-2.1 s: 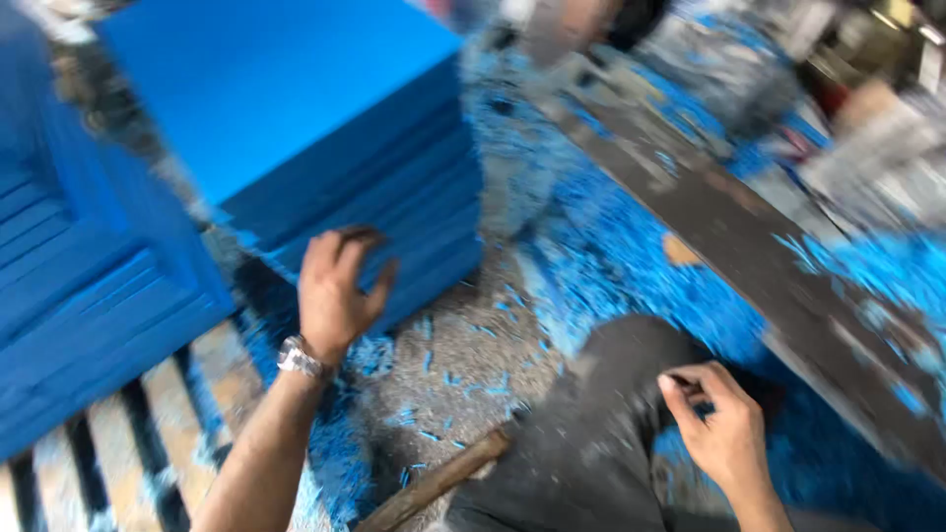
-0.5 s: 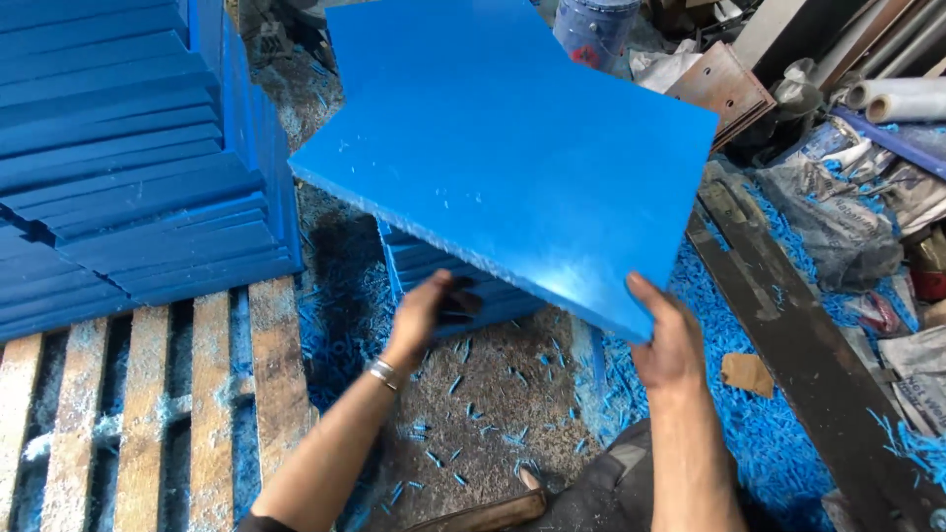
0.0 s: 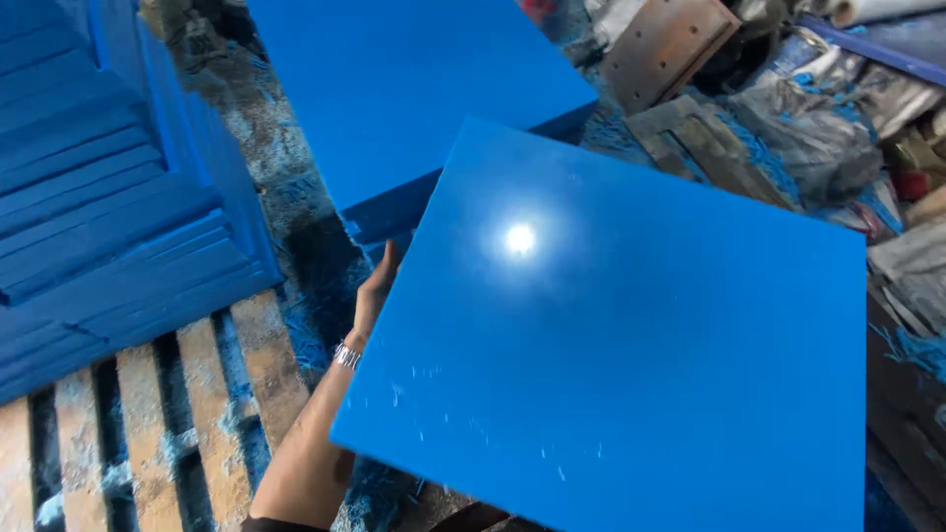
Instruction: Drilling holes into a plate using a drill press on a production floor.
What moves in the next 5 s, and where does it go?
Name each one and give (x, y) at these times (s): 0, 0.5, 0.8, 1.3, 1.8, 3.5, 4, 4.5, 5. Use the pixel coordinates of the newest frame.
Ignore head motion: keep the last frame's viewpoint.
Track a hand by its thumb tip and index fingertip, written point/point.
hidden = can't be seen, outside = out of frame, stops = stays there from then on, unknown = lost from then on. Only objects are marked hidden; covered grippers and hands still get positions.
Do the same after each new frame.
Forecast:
blue plastic plate: (621, 347) (620, 521) outside (611, 524) (709, 507) (709, 507) hidden hidden hidden
left hand: (395, 262)/(424, 268) (569, 371)/(554, 372) (626, 402)/(596, 394) (605, 392)/(591, 361) (669, 438)/(679, 415) (719, 420)/(700, 404) (621, 378)/(618, 375) (630, 393)/(624, 380) (617, 395)/(609, 382)

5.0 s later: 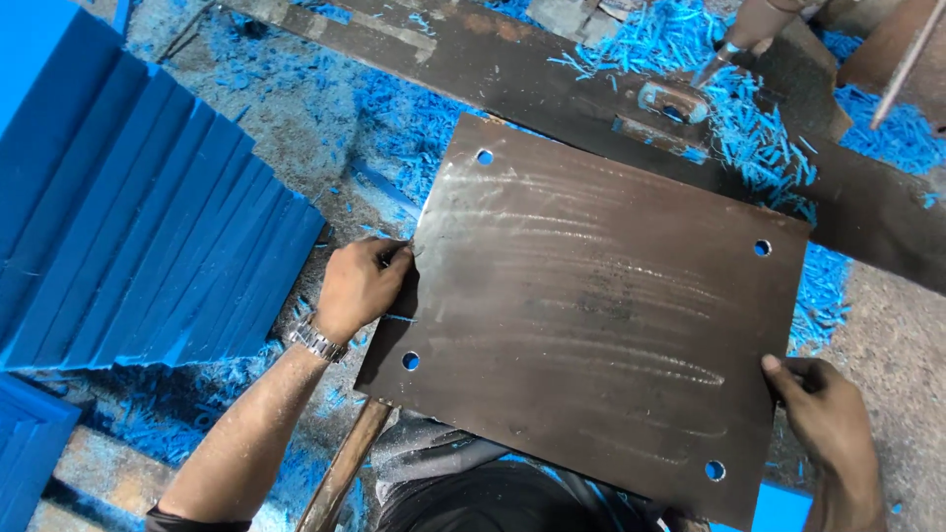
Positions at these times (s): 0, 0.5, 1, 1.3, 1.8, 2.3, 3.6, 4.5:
brown metal template with four corner holes: (584, 313) (595, 291) (583, 289) (582, 297) (570, 303) (611, 287) (513, 241) (547, 235)
left hand: (405, 254)/(402, 247) (431, 228)/(423, 207) (445, 232)/(424, 206) (430, 241)/(415, 212) (419, 271)/(397, 225) (354, 284)/(344, 293) (359, 262)/(355, 271) (400, 245)/(384, 252)
right hand: (774, 368)/(786, 379) (920, 382)/(942, 396) (755, 355)/(769, 348) (759, 363)/(777, 360) (743, 391)/(770, 370) (788, 444)/(782, 455) (713, 285)/(699, 297) (751, 274)/(736, 287)

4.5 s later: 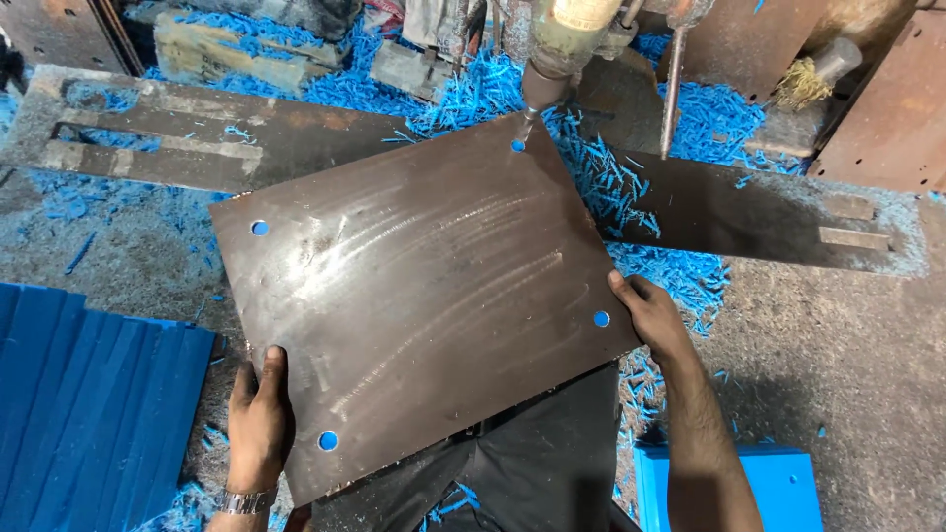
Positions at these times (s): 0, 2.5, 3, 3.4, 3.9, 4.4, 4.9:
drill press feed handle: (673, 89) (673, 89) (692, 81) (708, 74) (732, 65) (719, 80) (711, 84)
left hand: (274, 353)/(269, 360) (506, 178)/(451, 124) (503, 185)/(451, 118) (506, 184)/(455, 125) (514, 182)/(454, 125) stops

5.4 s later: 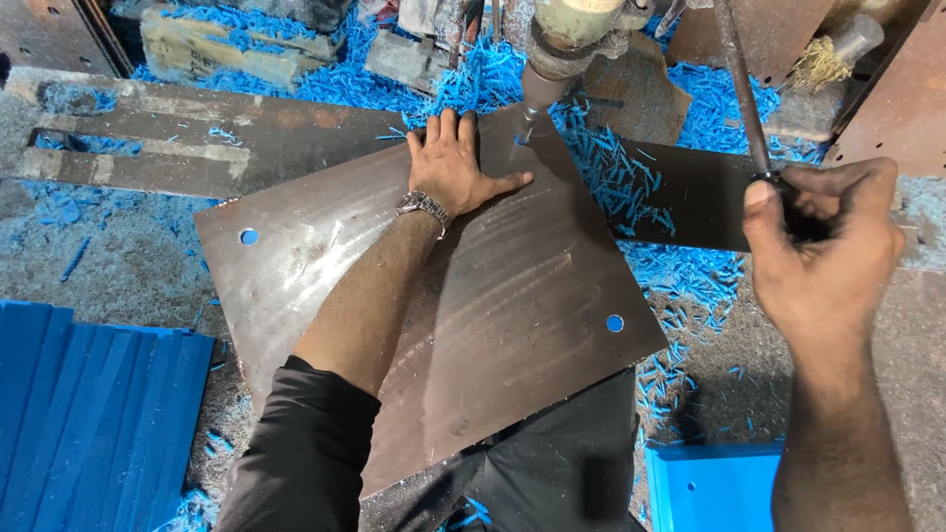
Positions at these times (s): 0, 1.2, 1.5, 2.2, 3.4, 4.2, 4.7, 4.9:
drill press feed handle: (743, 92) (724, 89) (719, 86) (715, 95) (702, 95) (687, 99) stops
right hand: (756, 183)/(807, 187) (735, 191)/(764, 205) (727, 191)/(758, 206) (712, 195)/(737, 209) (682, 197)/(704, 193) (656, 193)/(683, 189) (647, 194)/(674, 185) (646, 194)/(671, 187)

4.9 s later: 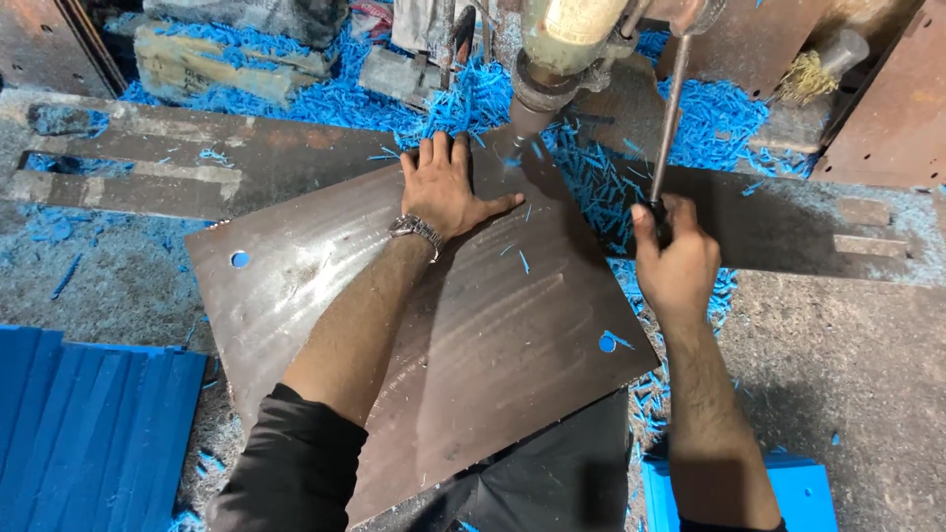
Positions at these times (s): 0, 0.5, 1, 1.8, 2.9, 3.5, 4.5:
brown metal template with four corner holes: (421, 316) (417, 323) (416, 324) (413, 329) (413, 325) (413, 329) (404, 332)
drill press feed handle: (670, 121) (661, 125) (656, 117) (647, 113) (639, 104) (636, 94) (635, 84)
right hand: (637, 211)/(661, 204) (624, 203)/(644, 196) (617, 195)/(638, 186) (609, 184)/(631, 177) (598, 157)/(618, 160) (596, 137)/(621, 133) (605, 101)/(634, 86)

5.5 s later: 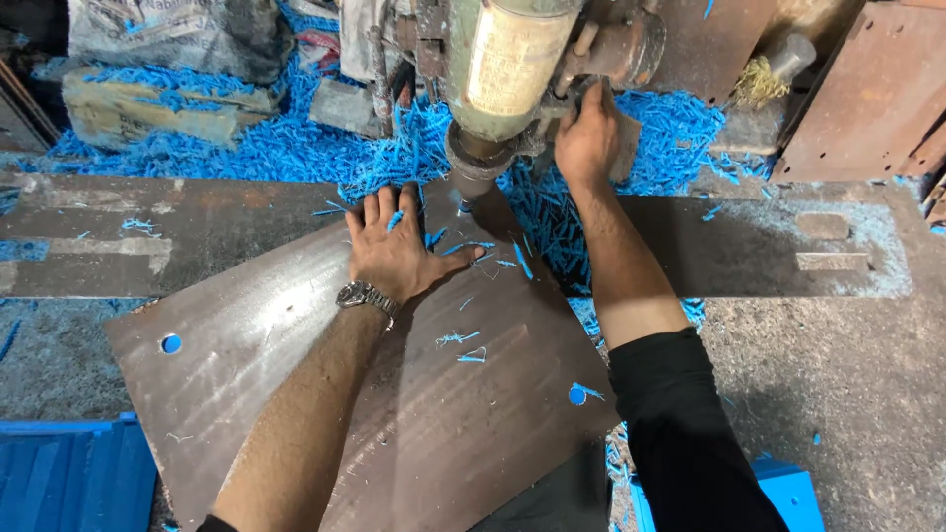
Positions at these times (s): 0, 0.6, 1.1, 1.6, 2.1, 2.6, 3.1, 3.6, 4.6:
brown metal template with four corner holes: (370, 384) (383, 390) (375, 384) (378, 383) (378, 375) (369, 391) (364, 409) (335, 400) (287, 400)
drill press feed handle: (594, 77) (590, 69) (586, 71) (584, 86) (688, 15) (608, 152) stops
left hand: (483, 260)/(406, 189) (481, 256)/(403, 188) (471, 257)/(402, 189) (466, 254)/(399, 187) (472, 252)/(397, 184) (503, 276)/(435, 206) outside/(570, 527) outside (122, 403)/(117, 422)
right hand: (572, 117)/(584, 94) (567, 87)/(577, 93) (555, 96)/(586, 59) (561, 126)/(570, 122) (796, 11)/outside (718, 337)/(684, 342) (624, 405)/(629, 390) (515, 510)/(553, 509) (511, 448)/(492, 403)

